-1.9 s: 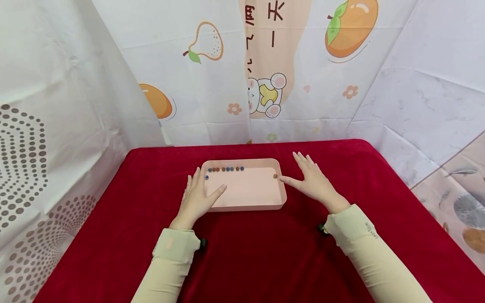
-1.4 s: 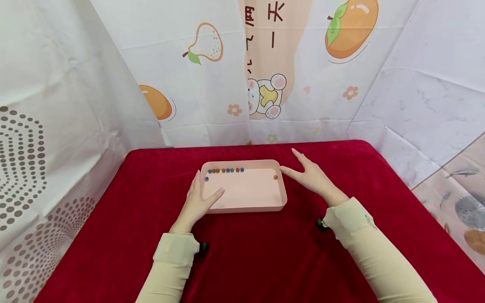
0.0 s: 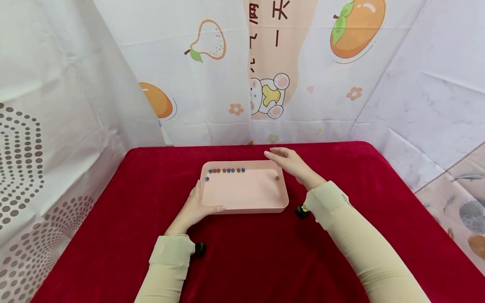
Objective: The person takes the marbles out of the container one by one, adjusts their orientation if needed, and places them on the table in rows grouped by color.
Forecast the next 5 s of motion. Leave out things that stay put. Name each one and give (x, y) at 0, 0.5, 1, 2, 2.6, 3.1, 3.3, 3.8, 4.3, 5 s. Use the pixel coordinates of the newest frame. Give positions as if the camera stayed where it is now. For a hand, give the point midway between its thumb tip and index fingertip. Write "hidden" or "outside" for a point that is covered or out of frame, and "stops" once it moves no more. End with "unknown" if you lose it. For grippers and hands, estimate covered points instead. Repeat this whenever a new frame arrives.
right hand: (267, 151) (265, 152) (258, 158) (248, 164) (242, 165) (240, 170) (239, 171) stops

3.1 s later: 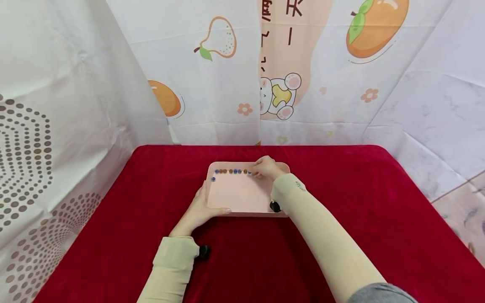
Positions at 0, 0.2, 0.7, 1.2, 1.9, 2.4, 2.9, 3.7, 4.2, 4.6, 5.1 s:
blue marble: (249, 173) (249, 172) (250, 173) hidden hidden (254, 165) (258, 155) (272, 157) (285, 162) (297, 166) (304, 170)
right hand: (247, 171) (246, 173) (246, 173) (245, 176) (245, 176) (251, 166) (255, 158) (269, 157) (282, 164) (294, 167) (303, 171)

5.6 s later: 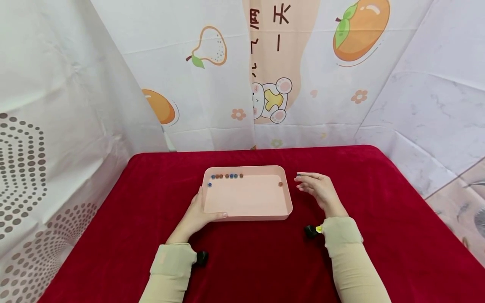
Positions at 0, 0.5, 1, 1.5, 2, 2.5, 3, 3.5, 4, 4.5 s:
blue marble: (298, 174) (296, 182) (297, 186) (297, 188) (297, 190) (296, 190) (296, 190) (297, 190) (296, 191) hidden
right hand: (297, 176) (296, 184) (296, 188) (297, 190) (295, 192) (294, 193) (294, 193) (295, 192) (298, 183) (287, 173)

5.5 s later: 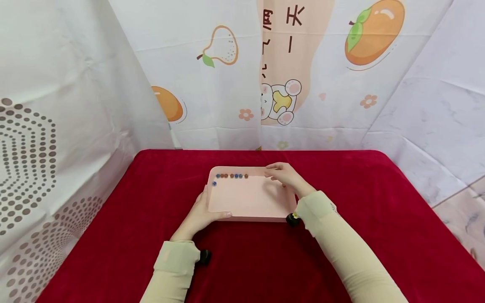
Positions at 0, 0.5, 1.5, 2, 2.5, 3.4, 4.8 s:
amber marble: (285, 185) (286, 189) (288, 206) (288, 206) (288, 206) hidden hidden
right hand: (263, 170) (259, 170) (270, 188) (273, 194) (283, 201) (291, 210) (286, 214)

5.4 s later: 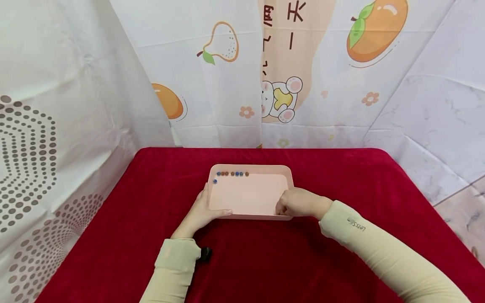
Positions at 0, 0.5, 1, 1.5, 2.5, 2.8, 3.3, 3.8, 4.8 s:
amber marble: hidden (278, 212) (277, 209) (277, 201) (301, 186) (309, 186) (312, 188) (309, 196) (305, 199)
right hand: (291, 213) (279, 215) (276, 214) (277, 207) (300, 189) (307, 188) (310, 190) (308, 196) (304, 202)

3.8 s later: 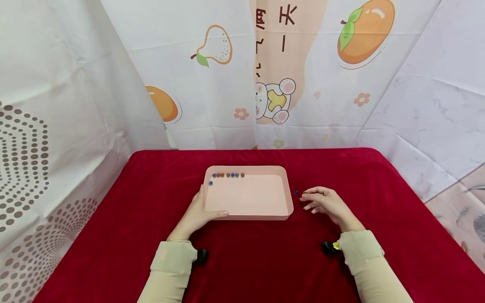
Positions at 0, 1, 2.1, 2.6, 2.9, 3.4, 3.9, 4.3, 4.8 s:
right hand: (303, 196) (299, 202) (298, 202) (301, 200) (302, 191) (290, 174) (274, 165) (261, 164) (248, 165)

